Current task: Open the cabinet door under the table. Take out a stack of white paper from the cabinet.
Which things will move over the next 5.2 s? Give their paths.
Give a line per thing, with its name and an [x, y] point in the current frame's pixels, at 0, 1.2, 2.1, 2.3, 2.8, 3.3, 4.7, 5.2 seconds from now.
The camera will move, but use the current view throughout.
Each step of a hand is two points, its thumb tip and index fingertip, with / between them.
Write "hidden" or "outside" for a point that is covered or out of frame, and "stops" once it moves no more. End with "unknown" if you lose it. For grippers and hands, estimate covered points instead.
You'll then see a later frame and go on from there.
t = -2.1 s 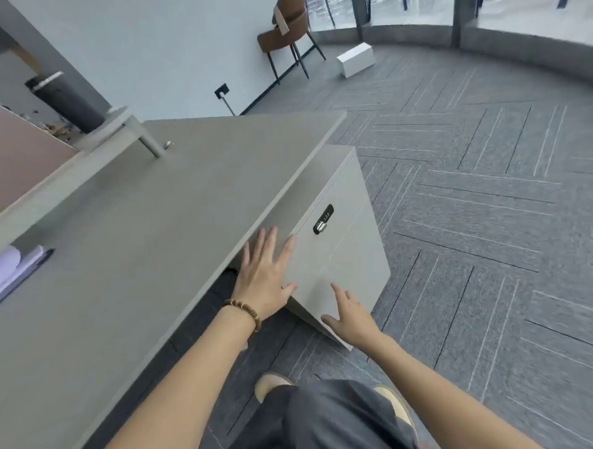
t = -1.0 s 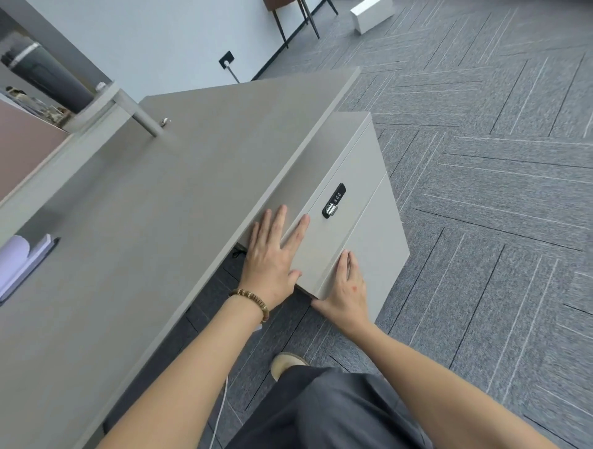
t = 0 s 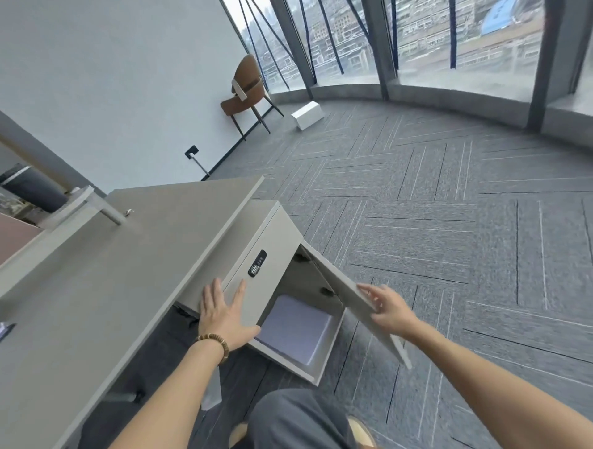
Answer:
grey cabinet door: [354, 301] [374, 269] stops
stack of white paper: [294, 328] [294, 328] [294, 328] [294, 328] [294, 322] [293, 323] [324, 338] [316, 331]
left hand: [258, 326]/[240, 277] [287, 330]/[281, 319] [308, 343]/[293, 341] [312, 342]/[291, 341] [313, 345]/[289, 351] [309, 348]/[290, 353] [332, 362]/[328, 358] [315, 355]/[310, 352]
right hand: [369, 316]/[357, 287] [327, 286]/[328, 274] [321, 320]/[328, 311] [322, 322]/[328, 314] [318, 320]/[326, 310] [320, 318]/[324, 313] [344, 339]/[347, 331] [338, 332]/[340, 321]

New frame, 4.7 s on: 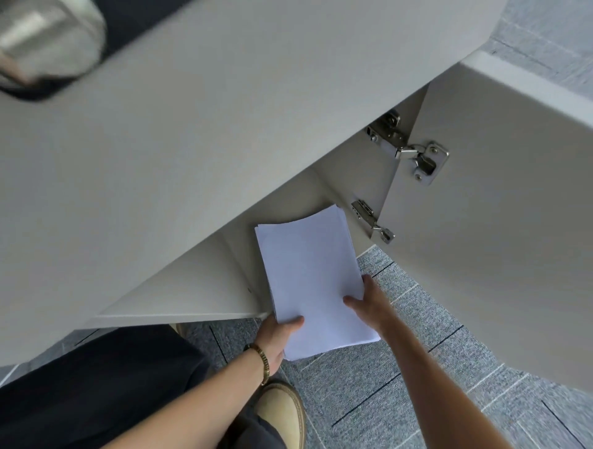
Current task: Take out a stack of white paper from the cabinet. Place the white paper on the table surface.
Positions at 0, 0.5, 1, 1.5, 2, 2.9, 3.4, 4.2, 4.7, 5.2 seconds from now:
stack of white paper: [313, 282] [311, 307] [316, 395] hidden hidden hidden hidden hidden hidden hidden
left hand: [305, 323]/[302, 310] [281, 347]/[277, 322] outside/[251, 389] unknown
right hand: [345, 301]/[355, 286] [353, 333]/[367, 305] outside/[423, 384] unknown

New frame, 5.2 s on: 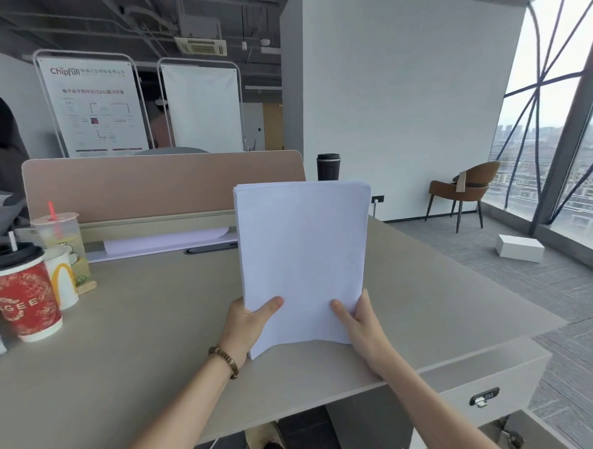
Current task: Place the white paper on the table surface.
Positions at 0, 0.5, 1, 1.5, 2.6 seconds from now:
stack of white paper: [301, 265] [343, 268] [376, 270] [387, 261] [386, 254]
left hand: [280, 298]/[279, 294] [330, 282]/[322, 274] [363, 272]/[352, 275] [368, 259]/[357, 258] [377, 255]/[351, 254]
right hand: [334, 301]/[340, 290] [375, 281]/[383, 279] [404, 270]/[409, 271] [408, 263]/[415, 264] [408, 251]/[415, 248]

